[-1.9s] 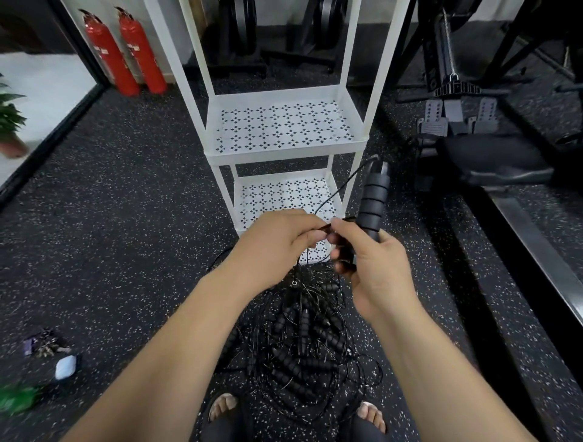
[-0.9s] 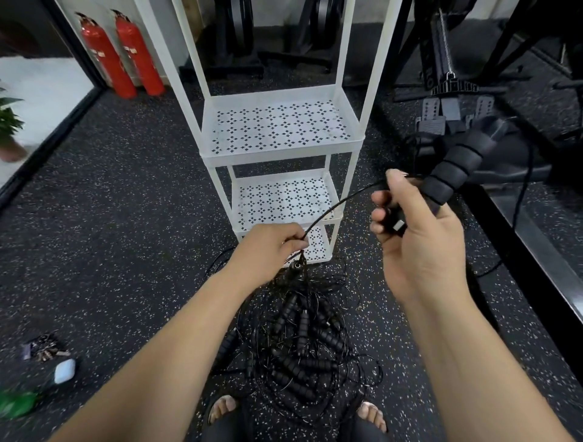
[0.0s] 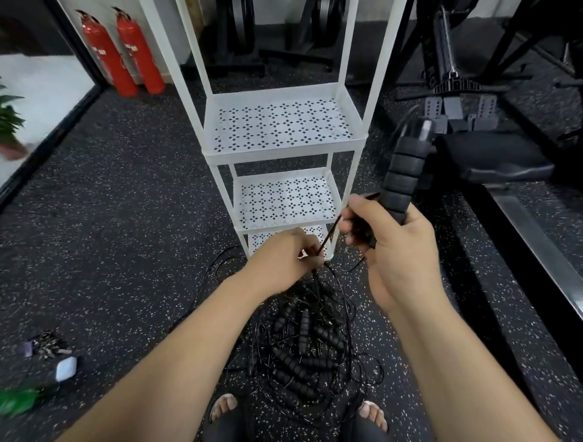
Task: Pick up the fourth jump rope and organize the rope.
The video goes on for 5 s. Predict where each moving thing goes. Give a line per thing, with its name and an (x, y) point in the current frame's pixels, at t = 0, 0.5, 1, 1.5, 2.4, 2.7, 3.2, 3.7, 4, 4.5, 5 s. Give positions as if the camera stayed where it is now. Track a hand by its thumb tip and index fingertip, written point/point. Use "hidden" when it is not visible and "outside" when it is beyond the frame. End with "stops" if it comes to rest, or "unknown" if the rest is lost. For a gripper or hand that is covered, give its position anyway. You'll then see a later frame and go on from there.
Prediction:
black jump rope with foam handles: (401, 185) (417, 180) (391, 188) (408, 178) (422, 168) (431, 166) (449, 160) (404, 182) (375, 191) (452, 166) (410, 178)
left hand: (323, 257)/(315, 260) (319, 236)/(320, 237) (317, 256)/(316, 246) (313, 260)/(317, 239) (294, 274)/(301, 265) (331, 284)/(332, 266) (349, 274)/(349, 276) (321, 229)/(324, 245) (322, 230)/(329, 241) (301, 253)/(298, 256) (319, 228)/(321, 237)
right hand: (352, 203)/(359, 204) (363, 190)/(364, 191) (348, 209)/(354, 215) (362, 203)/(367, 207) (368, 191)/(375, 195) (372, 186)/(377, 191) (383, 179)/(386, 181) (353, 198)/(352, 196) (334, 215)/(340, 217) (386, 183)/(392, 185) (359, 198)/(358, 191)

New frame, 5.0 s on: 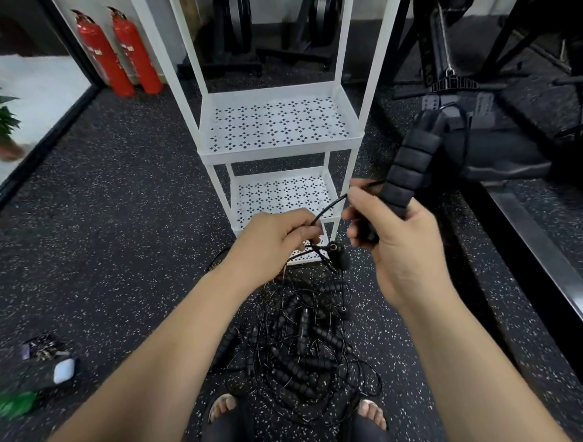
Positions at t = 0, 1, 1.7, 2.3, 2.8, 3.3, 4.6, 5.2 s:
black jump rope with foam handles: (405, 176) (457, 160) (416, 167) (485, 153) (363, 190) (424, 166) (333, 208) (332, 203)
left hand: (315, 227)/(317, 236) (305, 242)/(306, 245) (309, 240)/(317, 240) (286, 233)/(294, 236) (309, 225)/(324, 237) (303, 277)/(304, 282) (311, 162)/(334, 169) (313, 152)/(334, 156)
right hand: (354, 196)/(354, 190) (390, 173)/(390, 173) (361, 190)/(366, 190) (415, 163)/(407, 157) (323, 215)/(326, 211) (371, 187)/(377, 188) (299, 237)/(303, 246) (304, 227)/(312, 236)

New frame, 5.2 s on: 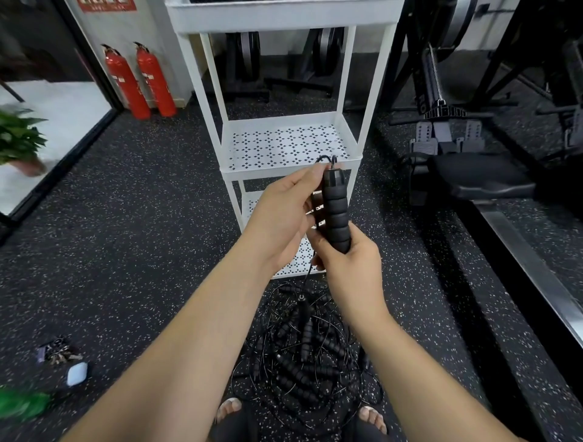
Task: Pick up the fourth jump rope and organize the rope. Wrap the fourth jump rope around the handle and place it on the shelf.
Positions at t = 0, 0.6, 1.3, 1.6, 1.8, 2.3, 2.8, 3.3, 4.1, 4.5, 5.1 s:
black jump rope with foam handles: (335, 211) (360, 177) (413, 87) (407, 93) (408, 99) (374, 175) (311, 215) (312, 212) (316, 214) (306, 236) (349, 179)
left hand: (320, 171)/(337, 174) (303, 260)/(314, 256) (322, 302)/(311, 272) (316, 293)/(313, 285) (314, 268)/(309, 268) (306, 207)/(307, 216) (285, 193)/(295, 204) (293, 193)/(301, 204) (291, 182)/(283, 181) (264, 159)/(285, 196) (324, 198)/(340, 200)
right hand: (313, 231)/(319, 238) (330, 198)/(337, 206) (358, 117)/(373, 125) (356, 125)/(368, 133) (362, 126)/(372, 133) (343, 175)/(354, 183) (320, 215)/(321, 231) (318, 201)/(312, 217) (304, 241)/(307, 222) (313, 273)/(299, 244) (330, 217)/(335, 187)

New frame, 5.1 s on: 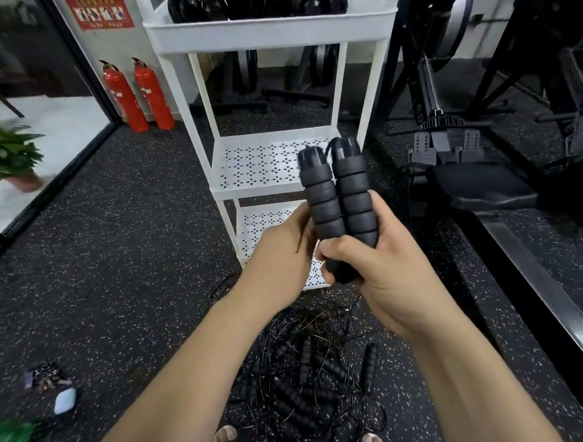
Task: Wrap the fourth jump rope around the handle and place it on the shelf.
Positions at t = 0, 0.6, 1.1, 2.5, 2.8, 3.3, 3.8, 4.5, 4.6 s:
black jump rope with foam handles: (341, 205) (351, 214) (309, 300) (332, 247) (307, 295) (325, 234) (342, 221) (302, 296) (305, 285)
left hand: (315, 223)/(331, 227) (321, 262)/(316, 283) (304, 270)/(292, 266) (316, 246)/(303, 258) (308, 266)/(297, 258) (284, 239)/(287, 258) (319, 253)/(305, 275) (291, 243)/(274, 239) (292, 226)/(275, 243)
right hand: (320, 248)/(325, 215) (336, 251)/(343, 223) (337, 335)/(319, 309) (336, 284)/(338, 246) (334, 329)/(314, 289) (327, 284)/(324, 239) (341, 254)/(348, 221) (327, 335)/(303, 287) (328, 325)/(306, 279)

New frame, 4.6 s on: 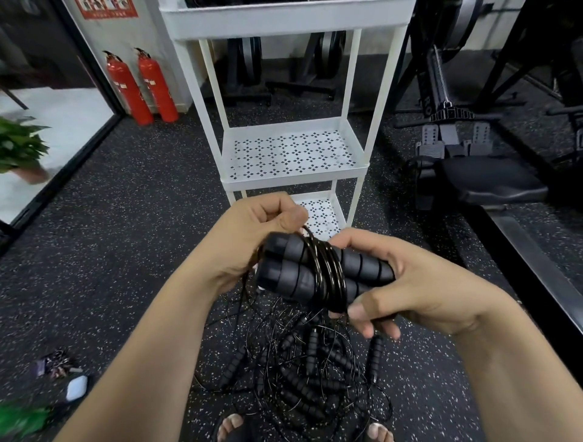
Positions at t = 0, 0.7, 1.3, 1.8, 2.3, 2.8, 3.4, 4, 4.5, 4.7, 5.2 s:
black jump rope with foam handles: (324, 273) (363, 199) (316, 262) (308, 255) (355, 189) (335, 241) (309, 240) (356, 204) (302, 270) (288, 287) (317, 203)
left hand: (311, 215)/(293, 232) (347, 255)/(336, 276) (318, 231)/(310, 238) (280, 224)/(282, 230) (345, 233)/(345, 254) (330, 240)/(320, 256) (282, 238)/(283, 242) (353, 260)/(330, 282) (314, 245)/(309, 242) (308, 243)/(299, 235) (299, 225)/(298, 238)
right hand: (349, 313)/(326, 267) (354, 237)/(377, 207) (336, 287)/(324, 259) (345, 282)/(319, 245) (371, 216)/(381, 196) (345, 256)/(351, 236) (351, 261)/(336, 233) (368, 222)/(384, 208) (325, 274)/(321, 255) (320, 290)/(310, 269) (352, 231)/(350, 208)

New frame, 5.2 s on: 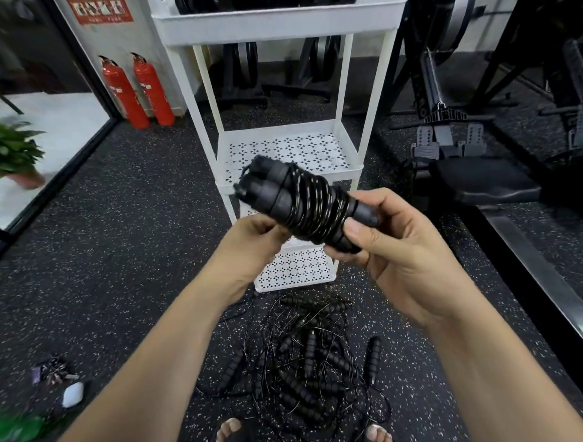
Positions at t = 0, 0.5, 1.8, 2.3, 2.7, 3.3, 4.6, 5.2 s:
black jump rope with foam handles: (310, 206) (332, 205) (384, 207) (343, 219) (321, 230) (302, 247) (307, 255) (310, 258)
left hand: (293, 228)/(292, 240) (335, 244)/(328, 265) (345, 243)/(355, 226) (313, 221)/(326, 194) (306, 216)/(303, 180) (285, 214)/(286, 187) (286, 228)/(294, 222) (293, 229)/(299, 226)
right hand: (344, 233)/(342, 210) (347, 227)/(370, 214) (348, 219)/(368, 223) (317, 241)/(334, 229) (307, 256)/(310, 238) (293, 280)/(302, 259) (294, 291)/(301, 254) (303, 296)/(314, 259)

